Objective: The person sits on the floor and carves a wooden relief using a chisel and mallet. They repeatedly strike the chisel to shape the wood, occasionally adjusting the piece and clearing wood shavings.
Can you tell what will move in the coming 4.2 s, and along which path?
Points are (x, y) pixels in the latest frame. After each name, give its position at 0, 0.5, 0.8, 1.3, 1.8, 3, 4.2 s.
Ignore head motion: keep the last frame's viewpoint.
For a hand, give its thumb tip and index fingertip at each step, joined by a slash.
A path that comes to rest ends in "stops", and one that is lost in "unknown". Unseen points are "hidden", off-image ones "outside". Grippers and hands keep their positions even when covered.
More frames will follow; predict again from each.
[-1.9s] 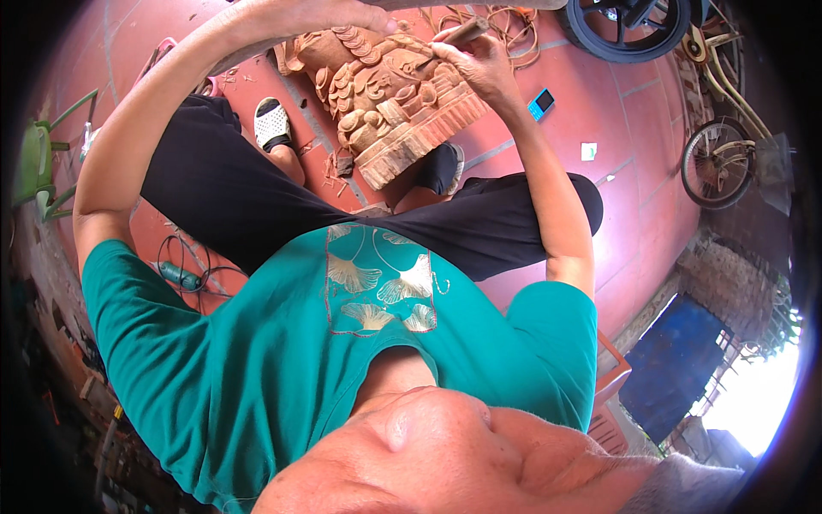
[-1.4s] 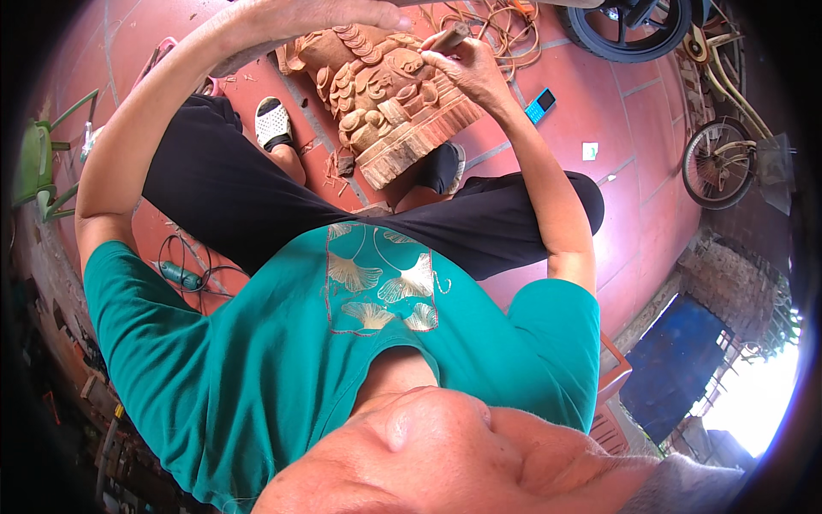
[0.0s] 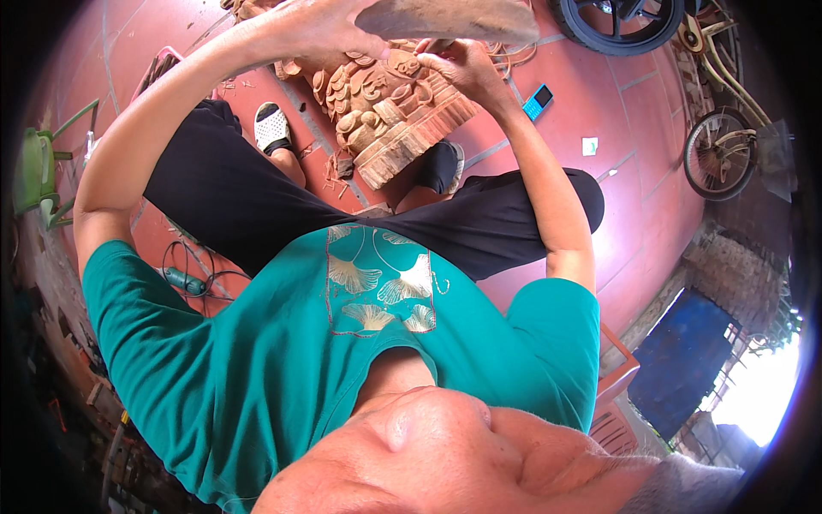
long wooden mallet: (383, 19) (379, 24) (366, 13) outside outside outside outside
carving chisel: (437, 46) (433, 49) (445, 40) (428, 43) (413, 33) (393, 6) (356, 7)
left hand: (390, 55)/outside (388, 58)/(376, 5) (371, 44)/outside (357, 18)/outside (333, 5)/outside outside (322, 2)/outside
right hand: (419, 58)/(419, 51) (420, 57)/(422, 52) (425, 56)/(423, 53) (413, 60)/(414, 53) (401, 52)/(407, 46) (371, 28)/(387, 19) (350, 35)/(364, 21)

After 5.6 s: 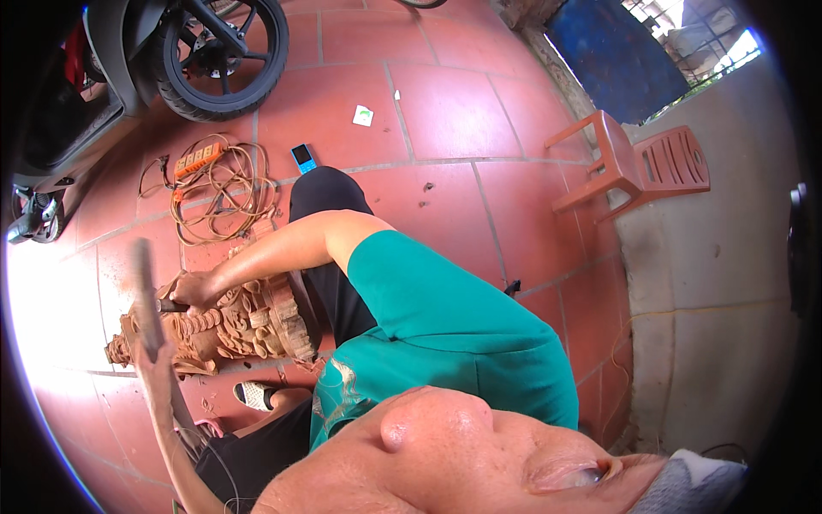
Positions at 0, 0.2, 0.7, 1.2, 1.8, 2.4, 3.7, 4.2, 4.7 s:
long wooden mallet: (152, 332) (154, 335) (162, 332) (157, 326) (156, 329) (155, 330) (169, 325) (153, 338) (153, 338)
carving chisel: (172, 306) (172, 307) (193, 284) (191, 278) (189, 279) (189, 282) (196, 284) stops
left hand: (165, 340)/(151, 328) (173, 346)/(159, 332) (183, 338)/(159, 322) (176, 335)/(144, 324) (174, 339)/(149, 324) (172, 340)/(150, 324) (186, 341)/(151, 328) (168, 341)/(147, 342) (167, 338)/(150, 344)
right hand: (192, 318)/(186, 300) (192, 319)/(183, 305) (199, 303)/(195, 289) (202, 300)/(200, 288) (201, 300)/(201, 289) (202, 301)/(202, 293) stops

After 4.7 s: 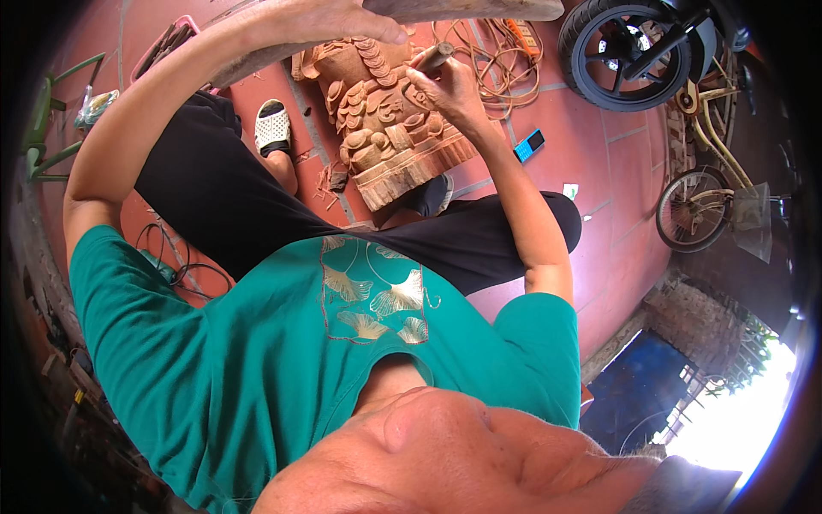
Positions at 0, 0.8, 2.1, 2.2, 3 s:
long wooden mallet: (388, 8) (388, 9) (334, 59) (333, 63) (340, 66)
carving chisel: (433, 59) (426, 53) stops
left hand: (401, 35)/outside (396, 41)/outside (355, 108)/(339, 58) (356, 112)/(340, 65) (355, 115)/(339, 74)

